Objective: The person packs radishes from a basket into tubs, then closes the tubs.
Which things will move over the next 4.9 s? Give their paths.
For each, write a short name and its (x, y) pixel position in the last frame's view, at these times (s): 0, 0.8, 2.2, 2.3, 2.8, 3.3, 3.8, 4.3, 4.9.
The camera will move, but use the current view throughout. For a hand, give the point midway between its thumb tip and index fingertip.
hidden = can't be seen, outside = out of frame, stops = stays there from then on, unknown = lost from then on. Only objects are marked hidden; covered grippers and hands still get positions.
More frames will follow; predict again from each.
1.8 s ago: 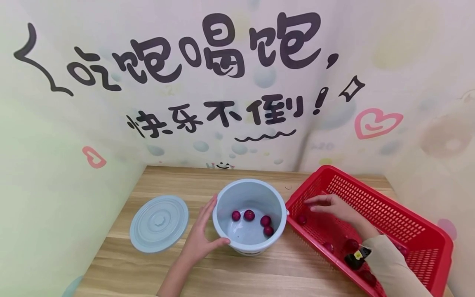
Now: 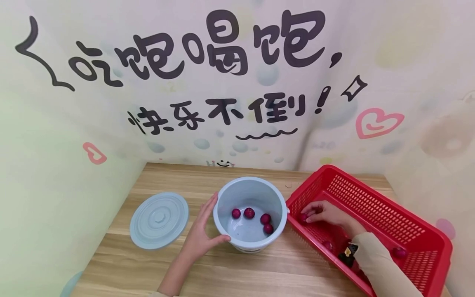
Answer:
red radish: (303, 217) (309, 206) (273, 220) (231, 221) stops
right hand: (303, 216) (309, 206) (278, 208) (279, 208) (292, 206) (306, 208) (316, 213) (322, 227) (324, 242)

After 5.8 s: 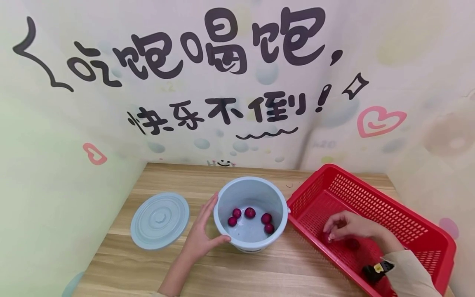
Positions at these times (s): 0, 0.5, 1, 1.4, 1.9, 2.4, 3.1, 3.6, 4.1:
red radish: (327, 238) (323, 225) (309, 217) (290, 212) (278, 210) (232, 232) stops
right hand: (328, 234) (325, 221) (310, 214) (292, 208) (279, 206) (286, 202) (318, 209) (339, 221) (357, 238)

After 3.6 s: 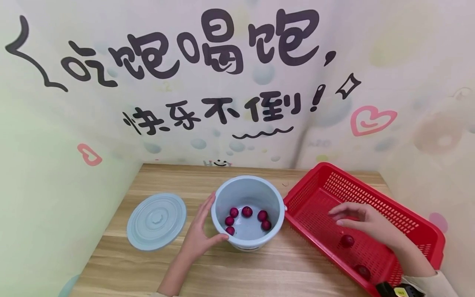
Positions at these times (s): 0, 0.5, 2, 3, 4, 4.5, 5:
red radish: (363, 271) (363, 271) (361, 267) (345, 245) (265, 216) (239, 236) (239, 236)
right hand: (334, 217) (352, 233) (356, 267) (347, 239) (276, 206) (301, 190) (330, 193)

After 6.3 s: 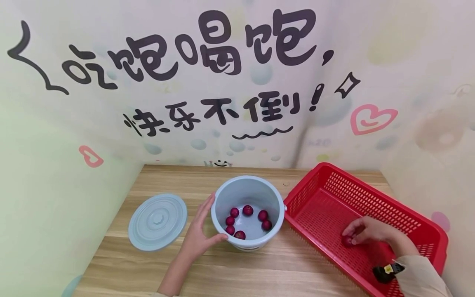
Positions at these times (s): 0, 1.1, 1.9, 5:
red radish: (348, 240) (324, 216) (263, 218) (237, 222)
right hand: (347, 238) (323, 213) (272, 201) (355, 245)

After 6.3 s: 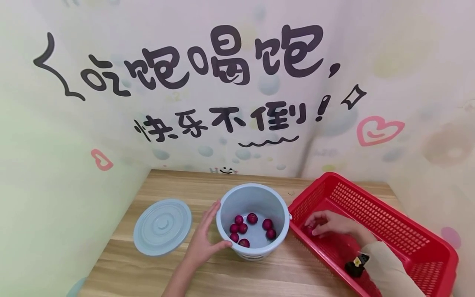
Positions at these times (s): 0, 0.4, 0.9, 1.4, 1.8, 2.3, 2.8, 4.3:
red radish: (312, 224) (313, 217) (288, 211) (261, 244) stops
light blue round lid: (163, 226) (163, 226) (163, 226) (163, 226) (163, 226) (163, 226) (161, 226) (153, 210)
left hand: (226, 221) (226, 221) (226, 221) (224, 220) (209, 219) (179, 222) (152, 226) (123, 216)
right hand: (308, 229) (312, 215) (288, 209) (262, 206) (234, 207) (187, 213) (177, 222) (179, 220)

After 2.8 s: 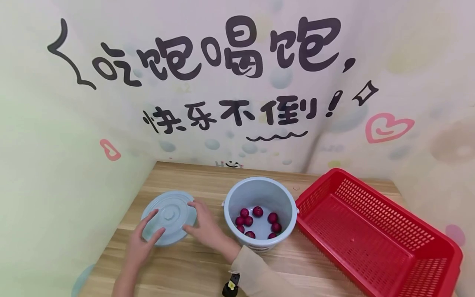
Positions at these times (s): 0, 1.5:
light blue round lid: (169, 217) (162, 201)
left hand: (161, 218) (132, 207)

